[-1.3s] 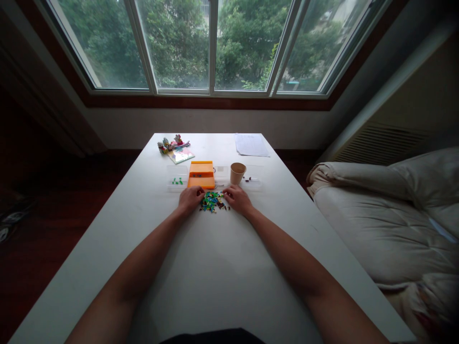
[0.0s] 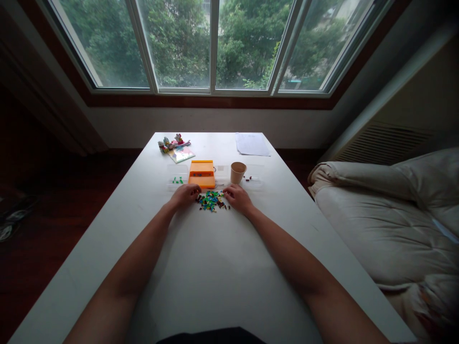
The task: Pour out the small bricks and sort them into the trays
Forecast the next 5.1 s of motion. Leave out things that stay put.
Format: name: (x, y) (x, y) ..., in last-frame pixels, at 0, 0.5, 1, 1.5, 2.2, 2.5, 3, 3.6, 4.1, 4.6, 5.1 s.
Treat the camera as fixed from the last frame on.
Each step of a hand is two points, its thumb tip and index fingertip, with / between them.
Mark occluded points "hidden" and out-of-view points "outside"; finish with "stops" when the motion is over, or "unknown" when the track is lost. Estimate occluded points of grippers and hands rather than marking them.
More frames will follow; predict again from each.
small green brick: hidden (196, 195) (175, 179) hidden hidden hidden hidden hidden hidden hidden hidden
small dark brown brick: hidden hidden hidden hidden (229, 204) (229, 204) (235, 190) (242, 181) hidden hidden hidden
small reddish-brown brick: hidden hidden hidden hidden hidden hidden hidden hidden hidden (227, 200) (228, 190)
left hand: (197, 193)/(200, 193) (197, 194)/(199, 194) (178, 179)/(178, 176) (196, 191)/(199, 190) stops
right hand: (225, 194)/(223, 193) (225, 194)/(223, 193) (225, 193)/(223, 193) (226, 194)/(223, 195) (231, 209)/(230, 205) (230, 207)/(229, 206) (236, 190)/(236, 190) (243, 183)/(241, 182) (230, 203)/(226, 203) (229, 202)/(229, 202) (230, 193)/(227, 192)

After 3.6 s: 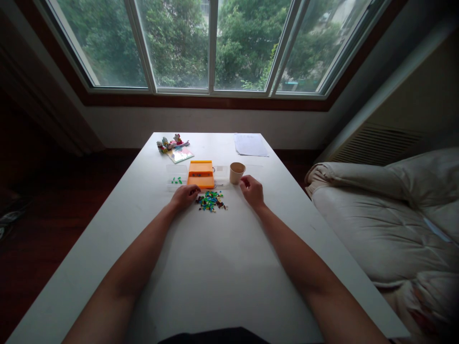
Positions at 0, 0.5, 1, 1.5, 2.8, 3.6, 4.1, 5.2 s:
small reddish-brown brick: hidden hidden (227, 200) (227, 190) hidden hidden hidden hidden
right hand: (242, 183)/(240, 182) (229, 203)/(225, 203) (228, 202)/(228, 202) (229, 193)/(226, 192) (225, 186)/(223, 179) (224, 189)/(221, 187) (224, 192)/(222, 192) (224, 197)/(221, 195)

